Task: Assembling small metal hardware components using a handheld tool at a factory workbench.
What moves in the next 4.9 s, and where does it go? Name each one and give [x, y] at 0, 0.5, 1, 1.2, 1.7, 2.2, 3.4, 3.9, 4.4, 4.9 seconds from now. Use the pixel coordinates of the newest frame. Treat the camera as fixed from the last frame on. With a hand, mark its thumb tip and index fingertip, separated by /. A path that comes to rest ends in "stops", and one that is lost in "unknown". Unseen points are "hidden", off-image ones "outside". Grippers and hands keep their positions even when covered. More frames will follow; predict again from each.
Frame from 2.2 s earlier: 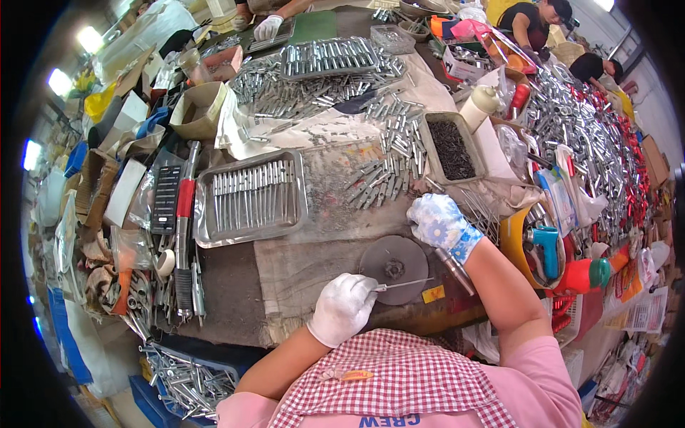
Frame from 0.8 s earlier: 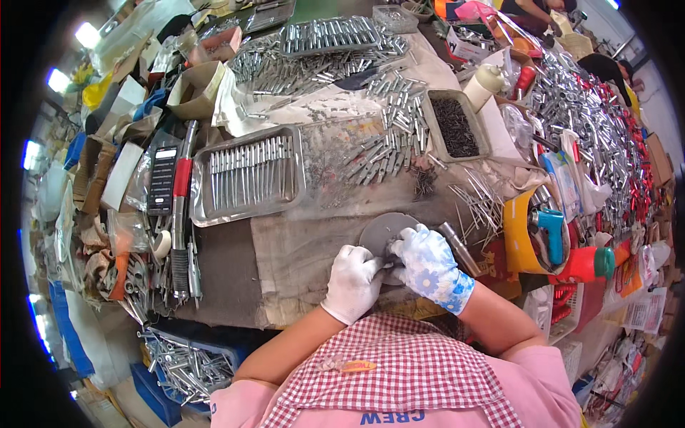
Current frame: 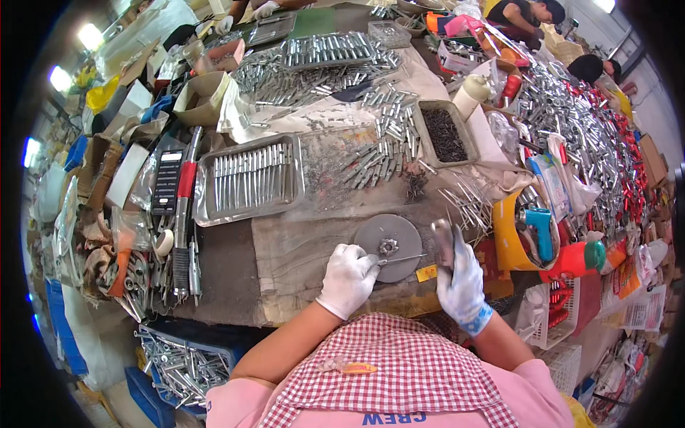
steel socket tool: [443, 246] [407, 272] [441, 248] stops
metal rod with hinged sleeve: [394, 260] [381, 264] [380, 269] [360, 252] [351, 250] [209, 180] stops
metal rod with hinged sleeve: hidden hidden hidden hidden hidden hidden hidden [385, 258] [395, 275] [393, 259]
left hand: [374, 267]/[376, 259] [377, 268]/[378, 260] [377, 274]/[376, 267] [352, 251]/[352, 244] [339, 241]/[342, 236] [205, 168]/[204, 170] [346, 155]/[345, 152] [369, 262]/[380, 252] [378, 281]/[386, 268] [367, 269]/[371, 259]
right hand: [443, 266]/[458, 226] [414, 290]/[415, 250] [403, 276]/[392, 255] [384, 279]/[380, 254] [373, 283]/[372, 283] [462, 243]/[473, 238] [403, 285]/[402, 276] [417, 268]/[414, 258] [410, 278]/[404, 271] [415, 201]/[416, 194]

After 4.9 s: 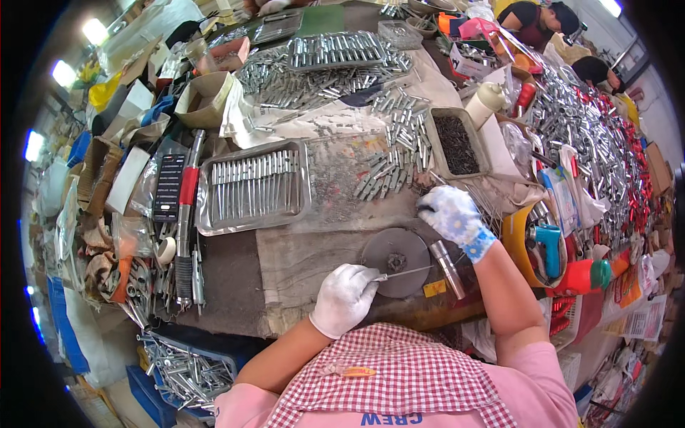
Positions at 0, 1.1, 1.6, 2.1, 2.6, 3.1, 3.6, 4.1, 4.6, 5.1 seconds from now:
metal rod with hinged sleeve: [398, 274] [386, 283] [384, 281] [383, 282] [360, 273] [209, 190] [209, 188] hidden hidden hidden
left hand: [372, 283]/[376, 274] [377, 288]/[382, 278] [378, 288]/[383, 278] [376, 284]/[378, 278] [359, 275]/[353, 263] [205, 180]/[204, 181] [205, 177]/[205, 176] [208, 181]/[203, 170] [372, 155]/[365, 141] [361, 186]/[359, 172]
right hand: [422, 213]/[423, 206] [391, 290]/[391, 280] [393, 286]/[392, 277] [393, 293]/[389, 280] [373, 299]/[368, 286] [406, 298]/[409, 290] [477, 234]/[485, 220] [473, 215]/[475, 215] [480, 229]/[474, 222] [456, 256]/[456, 243]

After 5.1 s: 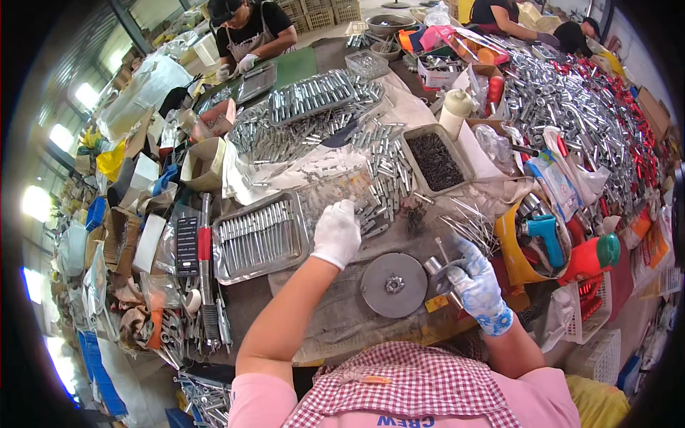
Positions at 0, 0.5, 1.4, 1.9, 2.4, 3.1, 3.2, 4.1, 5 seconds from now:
metal rod with hinged sleeve: hidden [386, 298] [394, 302] [400, 294] [400, 300] [395, 303] [394, 306] [392, 305] [373, 300]
left hand: [354, 220]/[350, 208] [367, 298]/[366, 292] [383, 311]/[383, 302] [379, 311]/[378, 305] [384, 310]/[383, 306] [388, 310]/[385, 304] [389, 312]/[387, 304] [389, 311]/[389, 300] [373, 299]/[368, 295]
right hand: [448, 270]/[445, 257] [413, 304]/[408, 296] [415, 300]/[407, 287] [430, 232]/[435, 226] [426, 233]/[428, 225] [408, 309]/[405, 302] [401, 312]/[400, 305] [402, 318]/[395, 305] [392, 310]/[390, 302]

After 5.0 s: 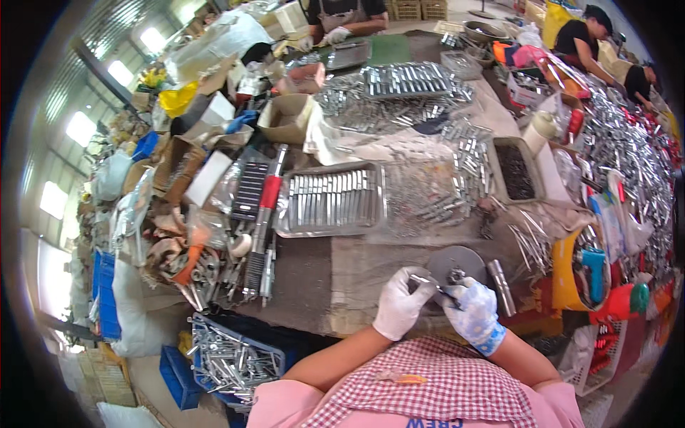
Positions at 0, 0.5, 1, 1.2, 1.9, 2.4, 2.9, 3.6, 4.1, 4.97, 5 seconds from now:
metal rod with hinged sleeve: [430, 285] [422, 272] [361, 192] [367, 188] hidden hidden hidden hidden hidden hidden hidden
metal rod with hinged sleeve: hidden hidden hidden hidden hidden hidden hidden hidden [450, 278] [448, 299] [448, 299]
left hand: [432, 283]/[427, 279] [423, 268]/[413, 267] [366, 190]/[358, 190] [369, 186]/[361, 185] [282, 190]/[273, 181] [288, 189]/[289, 177] [304, 173]/[308, 163] [415, 207]/[415, 205] [433, 285]/[436, 278] [435, 302]/[441, 297] [435, 303]/[441, 297]
right hand: [444, 299]/[446, 291] [426, 294]/[419, 295] [432, 292]/[423, 284] [440, 291]/[431, 284] [463, 289]/[455, 281] [470, 296]/[462, 290] [526, 226]/[531, 220] [517, 230]/[521, 224] [470, 287]/[468, 278] [465, 303]/[463, 294] [465, 303]/[463, 294]

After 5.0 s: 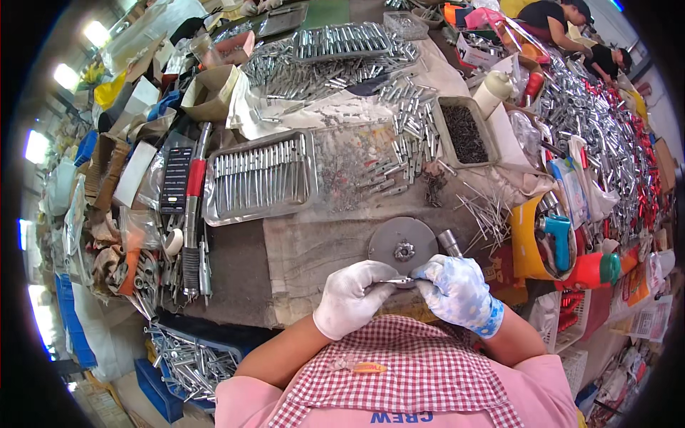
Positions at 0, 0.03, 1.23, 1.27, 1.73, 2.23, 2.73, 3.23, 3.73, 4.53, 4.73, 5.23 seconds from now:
metal rod with hinged sleeve: [400, 280] [400, 280] [409, 272] [409, 273] [399, 274] [395, 276] [395, 274] [409, 273] [388, 279] [267, 162] [294, 154] hidden
left hand: [386, 285]/[392, 279] [386, 285]/[393, 279] [386, 282]/[387, 276] [387, 281]/[388, 276] [392, 278]/[393, 272] [389, 282]/[392, 273] [388, 278]/[391, 273] [397, 277]/[396, 264] [392, 285]/[386, 277] [266, 161]/[262, 162] [296, 158]/[290, 158] [329, 140]/[319, 137]
right hand: [420, 283]/[417, 275] [420, 283]/[417, 275] [436, 201]/[438, 196] [438, 198]/[439, 194] [411, 286]/[408, 278] [402, 280]/[403, 274] [405, 293]/[403, 273] [422, 278]/[419, 263] [395, 287]/[394, 277] [469, 198]/[476, 194] [471, 198]/[474, 197] [486, 198]/[485, 194]

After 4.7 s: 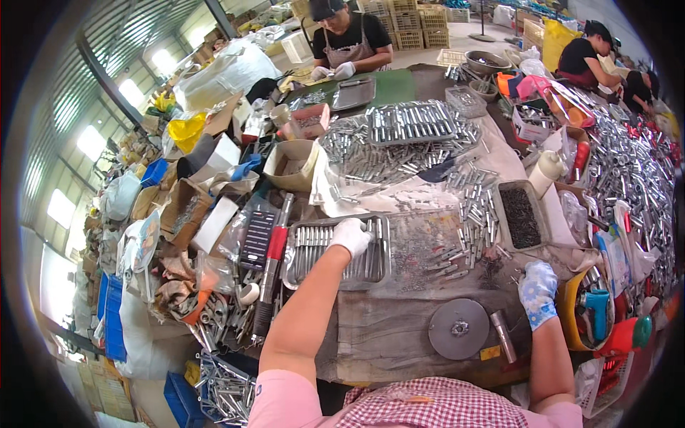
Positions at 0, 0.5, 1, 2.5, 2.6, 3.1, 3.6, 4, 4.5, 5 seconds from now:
metal rod with hinged sleeve: hidden hidden [469, 253] [461, 339] [460, 338] [462, 340] [454, 344] stops
left hand: [372, 235]/[365, 233] [403, 224]/[394, 220] [467, 261]/[467, 252] [441, 346]/[441, 341] [440, 345]/[441, 340] [441, 347]/[442, 343] [445, 347]/[448, 341] [443, 349]/[446, 341] [442, 349]/[445, 342] [440, 343]/[441, 339]
right hand: [525, 276]/[528, 274] [535, 280]/[535, 277] [506, 321]/[509, 316] [504, 270]/[509, 268] [504, 271]/[508, 266] [501, 269]/[505, 264] [458, 354]/[457, 344] [454, 350]/[453, 342] [454, 348]/[459, 336] [469, 345]/[467, 338]

